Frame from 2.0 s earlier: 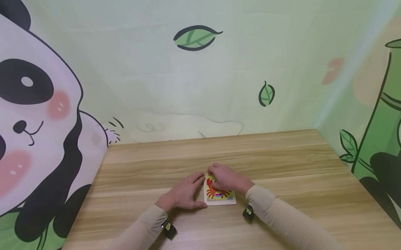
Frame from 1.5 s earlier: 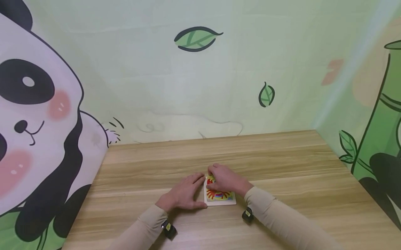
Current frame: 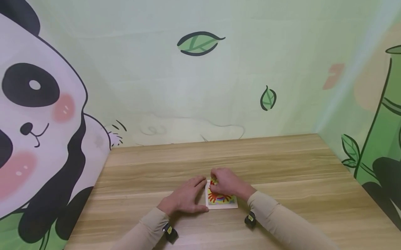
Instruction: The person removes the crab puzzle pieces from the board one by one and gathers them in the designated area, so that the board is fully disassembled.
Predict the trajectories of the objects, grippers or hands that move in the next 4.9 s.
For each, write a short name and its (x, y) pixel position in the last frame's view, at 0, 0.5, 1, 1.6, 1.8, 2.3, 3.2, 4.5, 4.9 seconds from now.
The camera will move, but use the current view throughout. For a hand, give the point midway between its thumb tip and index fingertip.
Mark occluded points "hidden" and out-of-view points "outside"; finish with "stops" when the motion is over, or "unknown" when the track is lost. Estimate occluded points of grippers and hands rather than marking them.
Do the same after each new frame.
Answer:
yellow puzzle piece with red crab claw: (214, 181) (215, 180) (217, 179) (223, 177) (226, 176) (231, 177) (240, 176) (244, 178) (245, 177)
right hand: (209, 179) (208, 177) (211, 176) (216, 175) (219, 174) (224, 174) (233, 175) (237, 175) (237, 173)

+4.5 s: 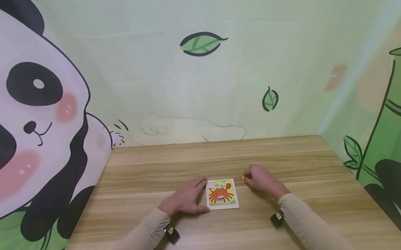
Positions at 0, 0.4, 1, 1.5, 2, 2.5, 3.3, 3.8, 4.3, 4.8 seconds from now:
right hand: (238, 175) (238, 173) (227, 172) (222, 174) (217, 175) (215, 176) (215, 179) stops

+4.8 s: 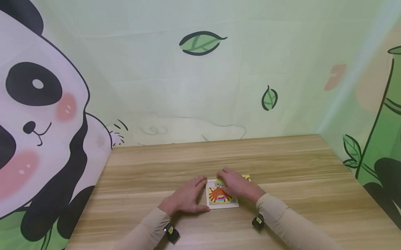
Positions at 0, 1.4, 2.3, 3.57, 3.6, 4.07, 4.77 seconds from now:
yellow puzzle piece with crab eyes: (220, 183) (222, 181) (225, 176) (241, 173) (242, 173) (249, 174) (257, 176)
right hand: (216, 179) (217, 178) (220, 174) (236, 170) (236, 170) (243, 170) (251, 172)

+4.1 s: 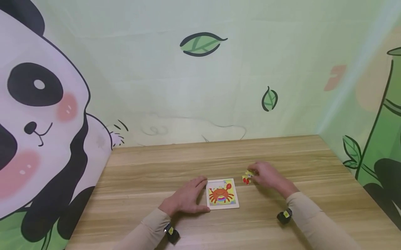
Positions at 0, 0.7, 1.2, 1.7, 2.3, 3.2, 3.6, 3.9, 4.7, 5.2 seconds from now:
yellow puzzle piece with crab eyes: (249, 174) (257, 176) (258, 177) (255, 178) (255, 178) hidden hidden hidden (260, 178) (260, 178)
right hand: (243, 170) (251, 173) (253, 173) (253, 176) (253, 176) (241, 172) (236, 173) (233, 174) (224, 177) (222, 178)

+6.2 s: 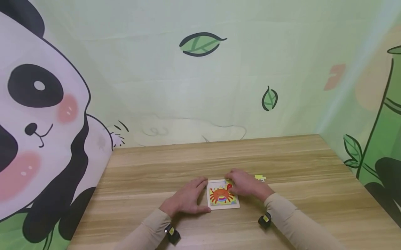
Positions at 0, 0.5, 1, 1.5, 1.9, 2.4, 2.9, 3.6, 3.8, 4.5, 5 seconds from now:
yellow puzzle piece with round red claw: (229, 184) (229, 184) (229, 184) (230, 183) (231, 182) (233, 181) (237, 178) (245, 175) (246, 174) (254, 173) (260, 174)
right hand: (222, 180) (221, 179) (222, 180) (222, 179) (223, 179) (224, 177) (228, 175) (235, 172) (236, 171) (243, 169) (250, 170)

